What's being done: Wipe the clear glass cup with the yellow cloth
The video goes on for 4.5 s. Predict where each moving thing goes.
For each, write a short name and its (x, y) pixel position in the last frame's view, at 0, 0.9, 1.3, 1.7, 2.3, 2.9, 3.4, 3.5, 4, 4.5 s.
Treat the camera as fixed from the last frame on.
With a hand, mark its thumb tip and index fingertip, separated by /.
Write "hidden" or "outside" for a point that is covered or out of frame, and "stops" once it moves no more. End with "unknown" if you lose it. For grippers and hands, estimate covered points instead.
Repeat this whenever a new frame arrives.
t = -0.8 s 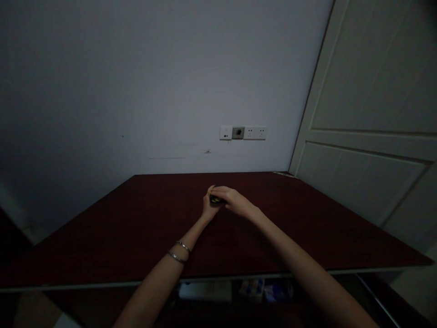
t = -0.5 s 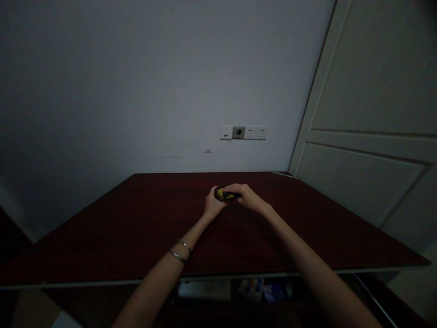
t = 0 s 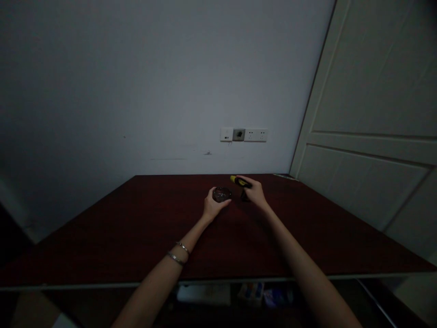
yellow and black cloth: (240, 186) (237, 197) (242, 191) (236, 188) (227, 199) (236, 205) (239, 200) stops
right hand: (245, 189)/(237, 178) (237, 193)/(236, 187) (242, 188)/(243, 182) (238, 192)/(234, 182) (236, 204)/(222, 195) (234, 202)/(233, 200) (237, 195)/(237, 191) (238, 195)/(237, 189) stops

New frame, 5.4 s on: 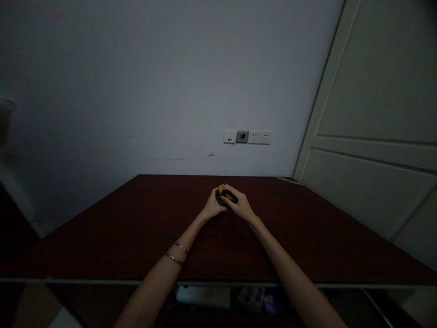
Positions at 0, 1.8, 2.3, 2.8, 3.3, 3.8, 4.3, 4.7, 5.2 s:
right hand: (225, 199)/(223, 188) (224, 197)/(221, 190) (231, 189)/(229, 187) (223, 197)/(221, 189) (221, 201)/(218, 193) (225, 198)/(222, 191) (232, 189)/(230, 185) stops

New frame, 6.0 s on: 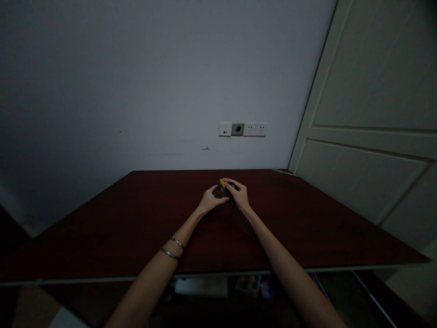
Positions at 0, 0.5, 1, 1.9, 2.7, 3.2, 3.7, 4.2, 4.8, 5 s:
yellow and black cloth: (228, 189) (227, 189) (228, 190) (227, 187) (233, 188) (232, 187) (229, 188) (232, 192) (233, 191) (234, 196)
left hand: (228, 199)/(224, 187) (226, 197)/(224, 188) (225, 192)/(223, 187) (219, 186)/(223, 190) (226, 195)/(219, 182) (228, 199)/(223, 185) (228, 201)/(219, 184) (229, 205)/(222, 185) stops
right hand: (227, 185)/(224, 181) (225, 188)/(222, 185) (227, 185)/(224, 181) (220, 201)/(226, 173) (227, 186)/(229, 178) (225, 187)/(227, 176) (227, 184)/(225, 180) (232, 182)/(230, 181) stops

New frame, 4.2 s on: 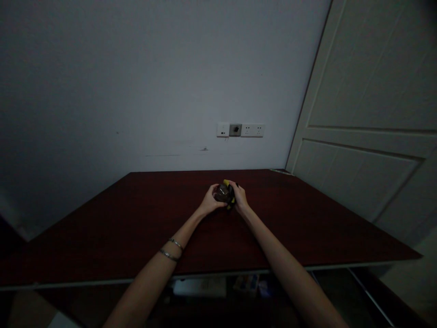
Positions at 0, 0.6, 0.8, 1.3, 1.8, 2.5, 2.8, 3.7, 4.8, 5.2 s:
left hand: (227, 205)/(220, 186) (228, 206)/(221, 185) (228, 208)/(224, 186) (226, 204)/(220, 186) (229, 208)/(224, 187) (228, 203)/(221, 187) (225, 197)/(219, 186) (225, 193)/(220, 188) (226, 202)/(217, 192) (229, 203)/(219, 191)
right hand: (230, 182)/(227, 181) (229, 182)/(227, 181) (230, 183)/(227, 184) (222, 188)/(219, 186) (226, 184)/(224, 184) (226, 183)/(224, 181) (221, 189)/(218, 186) (227, 182)/(224, 179) (220, 192)/(218, 191) (224, 186)/(222, 185)

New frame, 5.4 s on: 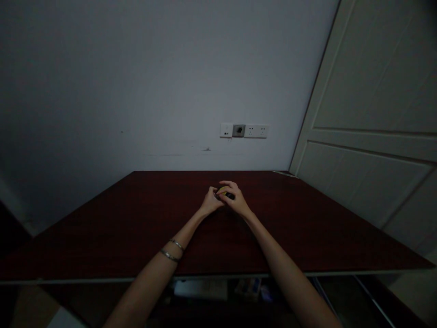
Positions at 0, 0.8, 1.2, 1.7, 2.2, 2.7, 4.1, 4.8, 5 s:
left hand: (229, 203)/(220, 192) (228, 196)/(221, 191) (229, 199)/(222, 190) (221, 188)/(221, 188) (223, 192)/(223, 192) (227, 200)/(221, 184) stops
right hand: (222, 194)/(219, 193) (228, 186)/(225, 183) (233, 181)/(228, 179) (220, 198)/(224, 177) (223, 192)/(229, 176) (225, 188)/(228, 182) (225, 179)/(220, 178) (223, 183)/(218, 182) (221, 188)/(215, 187)

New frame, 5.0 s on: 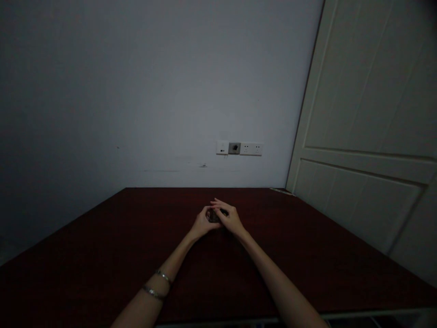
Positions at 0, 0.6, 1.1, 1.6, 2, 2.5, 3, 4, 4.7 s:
left hand: (221, 224)/(215, 208) (219, 224)/(215, 209) (222, 223)/(216, 210) (222, 222)/(216, 212) (221, 217)/(214, 212) (223, 222)/(215, 213) (224, 225)/(215, 212) (216, 210)/(213, 211) (219, 221)/(216, 208)
right hand: (216, 209)/(211, 208) (214, 213)/(208, 211) (215, 211)/(210, 209) (216, 211)/(211, 210) (218, 208)/(213, 207) (219, 207)/(214, 206) (223, 201)/(217, 201) (216, 226)/(218, 203) (217, 221)/(221, 205)

